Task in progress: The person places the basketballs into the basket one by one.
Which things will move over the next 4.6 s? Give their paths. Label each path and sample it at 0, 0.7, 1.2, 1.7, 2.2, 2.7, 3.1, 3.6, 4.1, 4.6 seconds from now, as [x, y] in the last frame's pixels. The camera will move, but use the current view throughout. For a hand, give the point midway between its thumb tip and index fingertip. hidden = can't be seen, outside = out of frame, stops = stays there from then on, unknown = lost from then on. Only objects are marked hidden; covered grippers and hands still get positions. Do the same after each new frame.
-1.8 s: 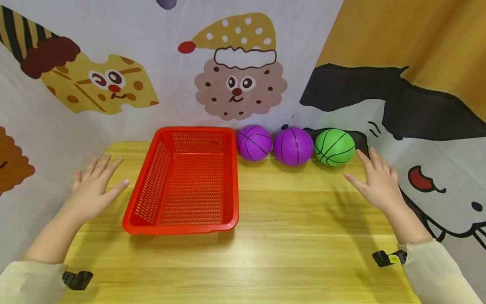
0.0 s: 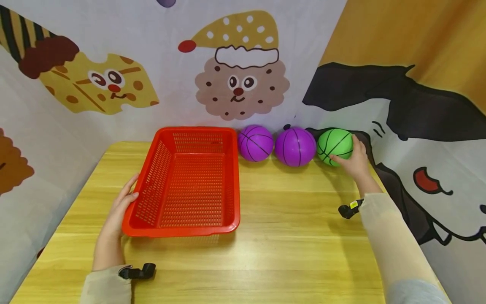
green basketball: [336, 147] [337, 148] [348, 138] [321, 138] [277, 137] [227, 138] [203, 141] [188, 141] [185, 147] [184, 151]
right hand: [345, 144] [345, 146] [356, 139] [332, 143] [289, 144] [237, 142] [211, 141] [196, 138] [189, 141] [189, 144]

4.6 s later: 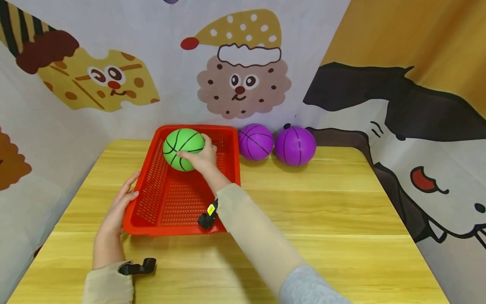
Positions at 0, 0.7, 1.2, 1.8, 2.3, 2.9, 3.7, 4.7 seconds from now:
right hand: [190, 142] [190, 145] [194, 139] [219, 127] [278, 129] [304, 138] [305, 142] [312, 139]

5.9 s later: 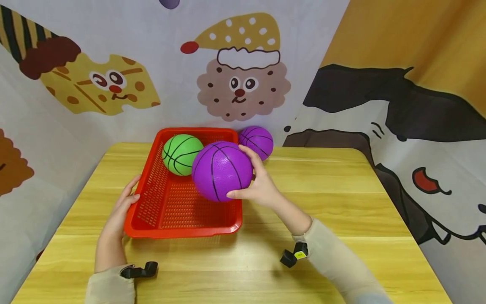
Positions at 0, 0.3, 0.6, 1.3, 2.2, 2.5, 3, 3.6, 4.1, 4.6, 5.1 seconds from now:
larger purple basketball: [222, 171] [204, 180] [189, 187] [173, 199] stops
right hand: [234, 170] [213, 178] [197, 183] [177, 193] [177, 194] [185, 184] [234, 146] [264, 138] [265, 139] [260, 139] [264, 139]

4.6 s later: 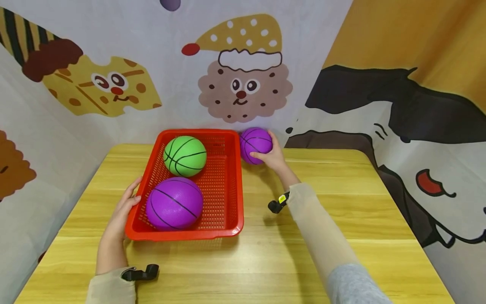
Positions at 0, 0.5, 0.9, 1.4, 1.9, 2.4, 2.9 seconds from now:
smaller purple basketball: [256, 146] [260, 143] [262, 141] [257, 140] [240, 146] [222, 157] [215, 164]
right hand: [261, 141] [266, 140] [269, 138] [265, 139] [250, 146] [229, 156] [220, 161]

